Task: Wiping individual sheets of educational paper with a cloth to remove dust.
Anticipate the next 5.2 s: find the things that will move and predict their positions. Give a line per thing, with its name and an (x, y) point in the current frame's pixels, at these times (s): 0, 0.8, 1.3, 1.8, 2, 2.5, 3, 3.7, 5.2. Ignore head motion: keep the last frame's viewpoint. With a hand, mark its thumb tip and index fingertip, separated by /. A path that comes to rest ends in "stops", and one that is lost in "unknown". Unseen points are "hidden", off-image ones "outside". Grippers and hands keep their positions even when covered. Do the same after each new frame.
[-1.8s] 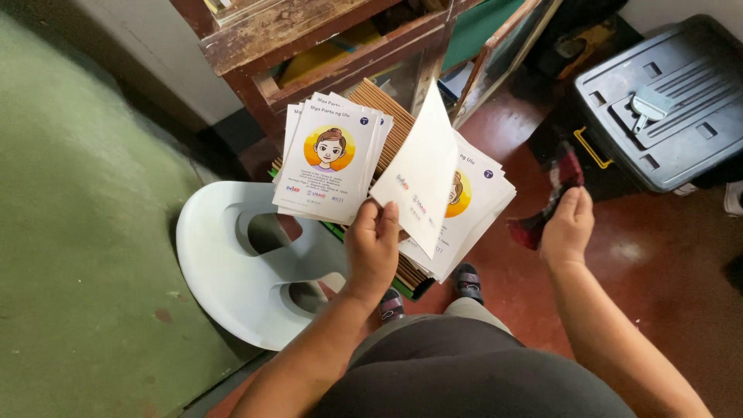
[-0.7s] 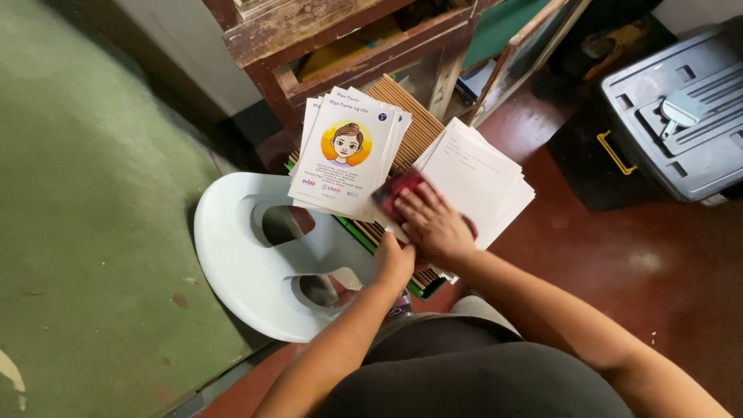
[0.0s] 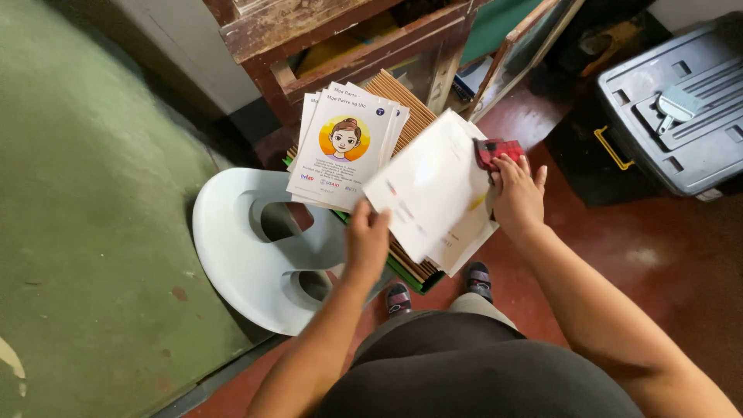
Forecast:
red and black cloth: (497, 158) (439, 178) (429, 187) (481, 153) (429, 183) (438, 231) (443, 161) (422, 192) (430, 196)
white booklet with girl's face: (427, 186) (348, 147) (355, 150) stops
white booklet with girl's face: (468, 221) (468, 221) (468, 221) (468, 221) (468, 221) (468, 221) (468, 221) (468, 221) (450, 185)
left hand: (388, 212)/(382, 209) (351, 212)/(362, 193) (418, 252)/(419, 256) (429, 251)/(423, 240) (423, 255)/(425, 247) (387, 235)/(394, 217) (381, 243)/(386, 224) (382, 239)/(386, 213) (413, 229)/(382, 231)
right hand: (490, 174)/(493, 159) (430, 214)/(431, 181) (419, 222)/(420, 189) (457, 177)/(470, 151) (428, 215)/(422, 185) (444, 264)/(432, 246) (437, 192)/(435, 162) (429, 227)/(420, 197) (457, 211)/(435, 194)

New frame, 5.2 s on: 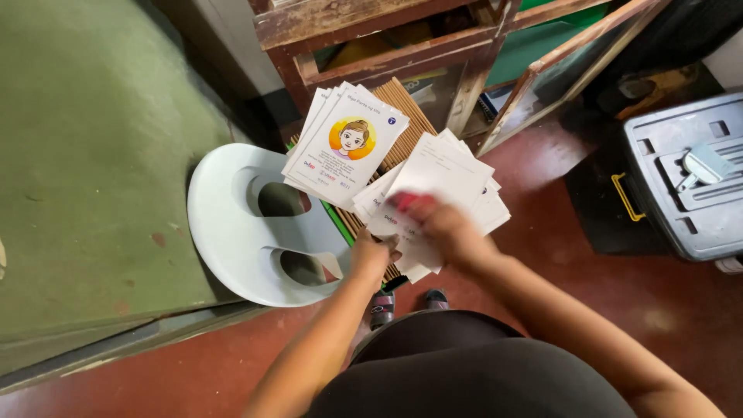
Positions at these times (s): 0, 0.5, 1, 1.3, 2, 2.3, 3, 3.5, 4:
red and black cloth: (414, 207) (457, 155) (440, 175) (391, 220) (446, 188) (445, 190) (402, 216) (437, 188) (428, 182)
white booklet with girl's face: (432, 200) (427, 209) (431, 211) (435, 206) (332, 84) (344, 143) (345, 136) stops
left hand: (396, 236)/(369, 232) (393, 244)/(367, 235) (391, 245)/(366, 237) (389, 244)/(368, 235) (296, 159)/(298, 149) (332, 214)/(342, 193) (381, 236)/(371, 202) stops
right hand: (436, 227)/(420, 206) (442, 190)/(443, 159) (439, 210)/(426, 183) (401, 249)/(391, 225) (426, 220)/(437, 189) (427, 223)/(438, 191) (402, 250)/(398, 217) (423, 220)/(428, 190) (422, 216)/(419, 183)

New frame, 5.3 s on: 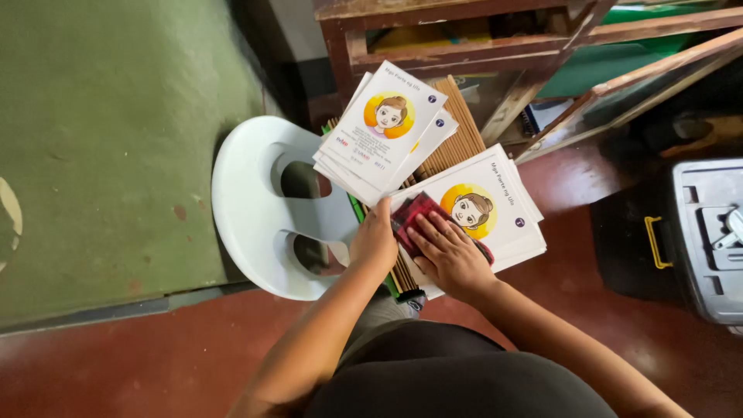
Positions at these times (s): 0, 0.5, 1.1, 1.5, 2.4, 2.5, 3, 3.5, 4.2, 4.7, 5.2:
red and black cloth: (423, 221) (458, 200) (505, 171) (433, 223) (422, 219) (461, 206) (455, 218) (472, 218) (469, 223) (436, 224) (441, 216)
white booklet with girl's face: (460, 218) (460, 218) (460, 218) (460, 218) (478, 238) (470, 237) (477, 238) stops
left hand: (395, 232)/(387, 200) (401, 229)/(386, 200) (402, 229)/(385, 203) (390, 230)/(386, 215) (413, 270)/(420, 270) (415, 271)/(426, 270) (416, 269)/(423, 268) (416, 270)/(426, 266) (415, 267)/(432, 267) (411, 265)/(421, 271) (413, 265)/(423, 269)
right hand: (417, 259)/(409, 226) (446, 235)/(444, 203) (479, 193)/(496, 160) (446, 259)/(433, 232) (420, 247)/(421, 225) (448, 235)/(455, 208) (431, 244)/(448, 216) (442, 239)/(468, 215) (441, 247)/(463, 220) (427, 258)/(430, 230) (430, 250)/(434, 217)

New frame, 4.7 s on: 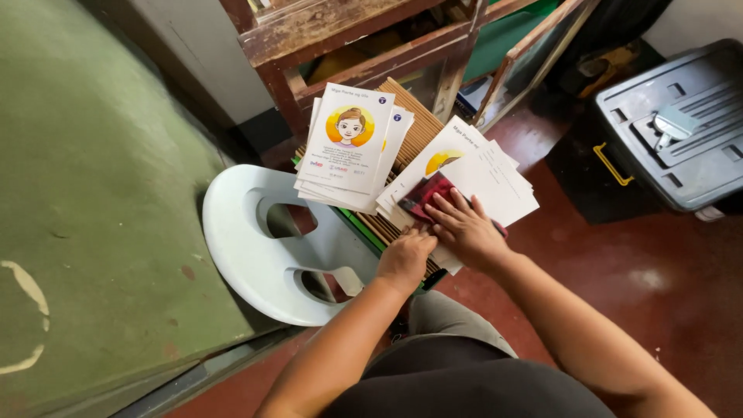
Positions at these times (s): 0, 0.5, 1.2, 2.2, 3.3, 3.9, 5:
red and black cloth: (433, 199) (434, 191) (503, 118) (414, 191) (395, 174) (418, 214) (581, 117)
white booklet with girl's face: (472, 199) (472, 199) (382, 125) (342, 136) stops
white booklet with girl's face: (441, 158) (441, 158) (441, 158) (441, 158) (441, 158) (441, 158) (468, 165)
left hand: (424, 244)/(435, 247) (426, 243)/(436, 244) (332, 179)/(334, 186) (416, 229)/(389, 204) (401, 233)/(370, 217) (397, 240)/(370, 215) (441, 221)/(445, 210)
right hand: (436, 231)/(429, 206) (436, 225)/(429, 194) (512, 137)/(498, 130) (422, 223)/(410, 195) (411, 204)/(392, 180) (432, 240)/(415, 221) (595, 123)/(582, 121)

